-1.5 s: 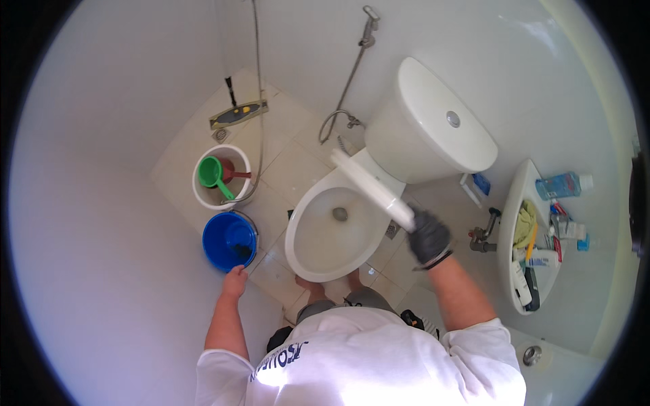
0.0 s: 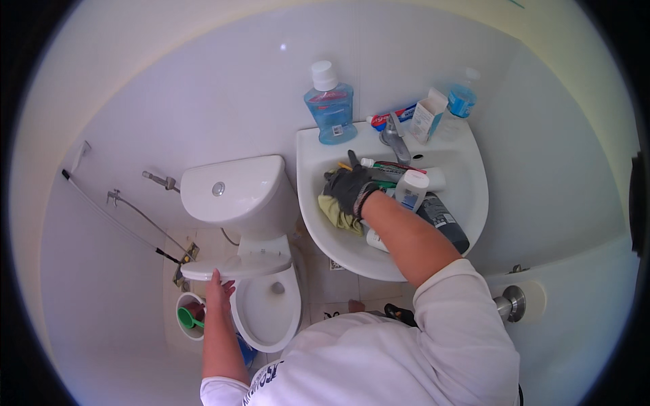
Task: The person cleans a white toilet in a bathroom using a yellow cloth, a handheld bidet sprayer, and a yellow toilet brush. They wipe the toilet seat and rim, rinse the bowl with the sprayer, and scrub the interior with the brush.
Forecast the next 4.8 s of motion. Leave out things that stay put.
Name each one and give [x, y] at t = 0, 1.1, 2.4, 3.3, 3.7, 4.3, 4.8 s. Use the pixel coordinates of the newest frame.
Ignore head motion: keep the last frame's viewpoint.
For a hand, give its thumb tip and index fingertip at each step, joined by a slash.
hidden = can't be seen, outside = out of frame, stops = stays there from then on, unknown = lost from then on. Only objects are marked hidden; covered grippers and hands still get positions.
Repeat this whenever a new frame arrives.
white toilet seat and lid: [236, 267] [242, 236] [232, 240] hidden hidden [229, 245] [229, 245]
yellow cloth: [338, 211] [235, 174] stops
dark gray bottle: [443, 223] [443, 223] [443, 223] [453, 202] [454, 192] [452, 197] [449, 198]
white printed squeeze tube: [409, 191] [409, 191] [409, 191] [413, 198] [367, 194] [415, 199] [395, 205]
left hand: [215, 268]/[221, 269] [225, 230]/[217, 228] [188, 221]/[170, 229] [394, 212]/[409, 204] [357, 219]/[376, 212] [408, 192]/[431, 179] [339, 289]/[352, 266]
right hand: [339, 192]/[330, 186] [246, 178]/[237, 169] [444, 169]/[448, 157] [465, 227]/[469, 205] [462, 216]/[477, 188] [463, 216]/[473, 187] [441, 256]/[447, 226]

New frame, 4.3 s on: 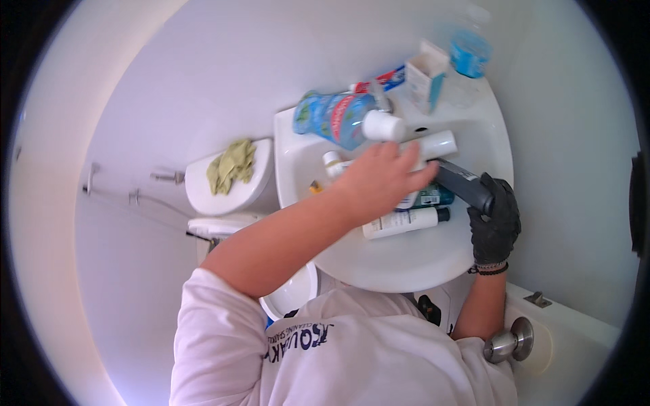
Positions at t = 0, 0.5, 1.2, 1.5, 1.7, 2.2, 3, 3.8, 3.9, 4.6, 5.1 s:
left hand: [398, 185]/[429, 167] [326, 289]/[334, 270] [291, 378]/[281, 374] [300, 382]/[292, 380] [316, 388]/[310, 386] [339, 398]/[336, 400] [415, 398]/[417, 395] [393, 401]/[397, 399] [394, 400]/[399, 398] [404, 396]/[409, 394] [383, 404]/[386, 402]
right hand: [477, 210]/[491, 176] [440, 263]/[445, 234] [254, 318]/[228, 307] [231, 301]/[209, 298] [221, 285]/[202, 287] [281, 254]/[284, 250] [253, 331]/[254, 326] [233, 339]/[230, 335] [234, 337]/[231, 333] [238, 339]/[236, 334] [280, 349]/[280, 341]

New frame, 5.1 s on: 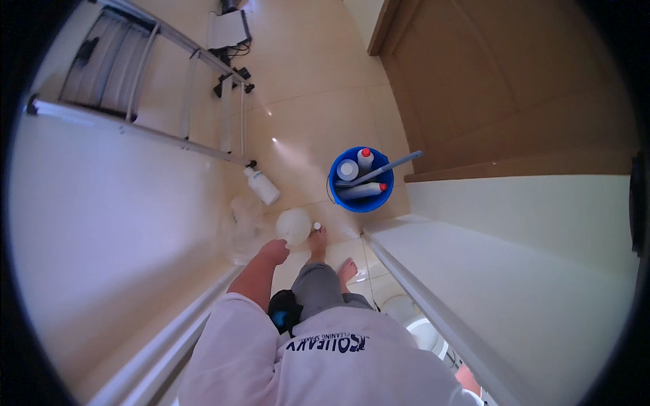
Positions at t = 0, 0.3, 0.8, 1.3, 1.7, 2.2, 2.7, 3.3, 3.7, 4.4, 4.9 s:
dark green scouring pad: hidden hidden [365, 173] [363, 182] [358, 223] [414, 346] [404, 367] [390, 365] [397, 356] [377, 342] [381, 336]
left hand: [287, 250]/[284, 244] [318, 216]/[317, 214] [380, 192]/[374, 184] [377, 192]/[372, 188] [361, 244]/[359, 229] [413, 346]/[414, 336] [423, 352]/[423, 338] [424, 309]/[427, 294] [435, 314]/[441, 299] [433, 317]/[439, 304] [433, 316]/[438, 305]
right hand: [429, 307]/[430, 309] [383, 277]/[376, 276] [363, 267]/[358, 263] [364, 264]/[359, 261] [409, 319]/[408, 318] [404, 354]/[413, 339] [404, 373]/[402, 368] [392, 371]/[394, 366] [394, 355]/[394, 354] [380, 341]/[377, 340] [384, 335]/[383, 334]

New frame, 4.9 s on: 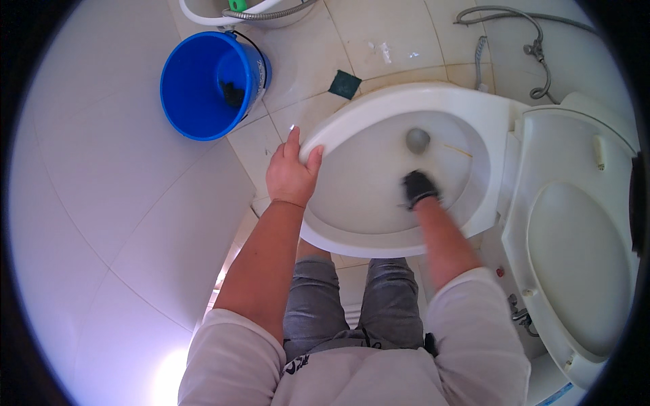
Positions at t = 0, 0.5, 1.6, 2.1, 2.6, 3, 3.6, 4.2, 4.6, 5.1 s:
dark green scouring pad: [412, 180] [418, 175] [431, 143] [445, 144] [437, 144] [422, 141] hidden hidden hidden hidden
right hand: [403, 186]/[404, 182] [413, 184]/[412, 179] [433, 157]/[427, 139] [443, 162]/[439, 144] [436, 162]/[431, 143] [424, 154]/[417, 139] [405, 144]/[406, 144] stops

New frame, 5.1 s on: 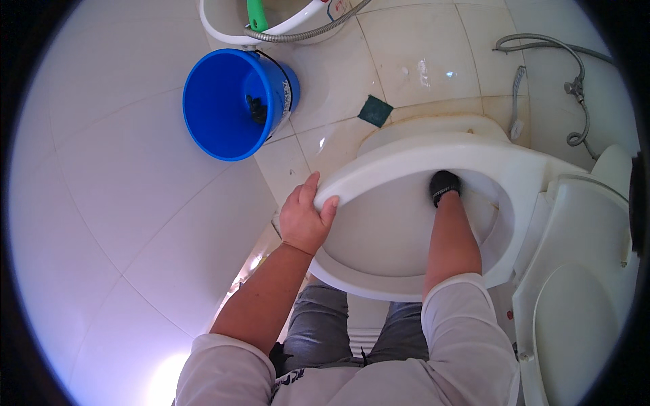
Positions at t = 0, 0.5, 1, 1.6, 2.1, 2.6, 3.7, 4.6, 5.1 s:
dark green scouring pad: hidden [443, 186] [428, 172] [434, 170] [411, 176] [396, 189] [360, 218] [337, 228] [387, 170]
right hand: [433, 177]/[436, 175] [435, 198]/[438, 186] [407, 177]/[421, 161] [409, 168]/[428, 160] [394, 202]/[402, 173] [395, 208]/[397, 181] [365, 231]/[356, 207] [340, 242]/[328, 226] [383, 177]/[370, 166]

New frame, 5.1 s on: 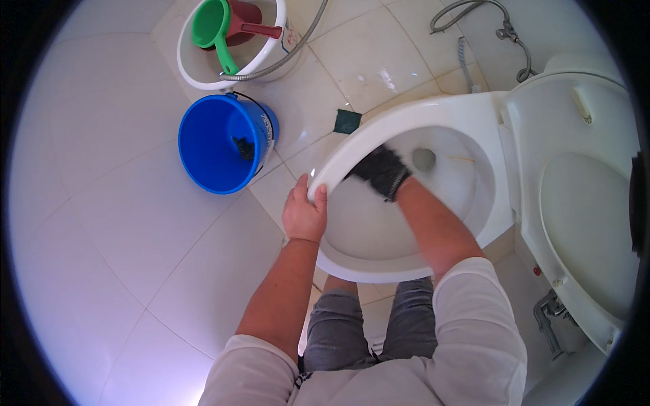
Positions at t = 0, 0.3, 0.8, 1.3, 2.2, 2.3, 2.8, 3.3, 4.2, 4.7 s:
dark green scouring pad: [363, 162] [434, 142] [418, 138] [423, 150] hidden hidden hidden [426, 226] [383, 157] [389, 204]
right hand: [360, 170]/[347, 163] [423, 155]/[422, 138] [391, 146]/[408, 126] [403, 149]/[407, 148] unknown

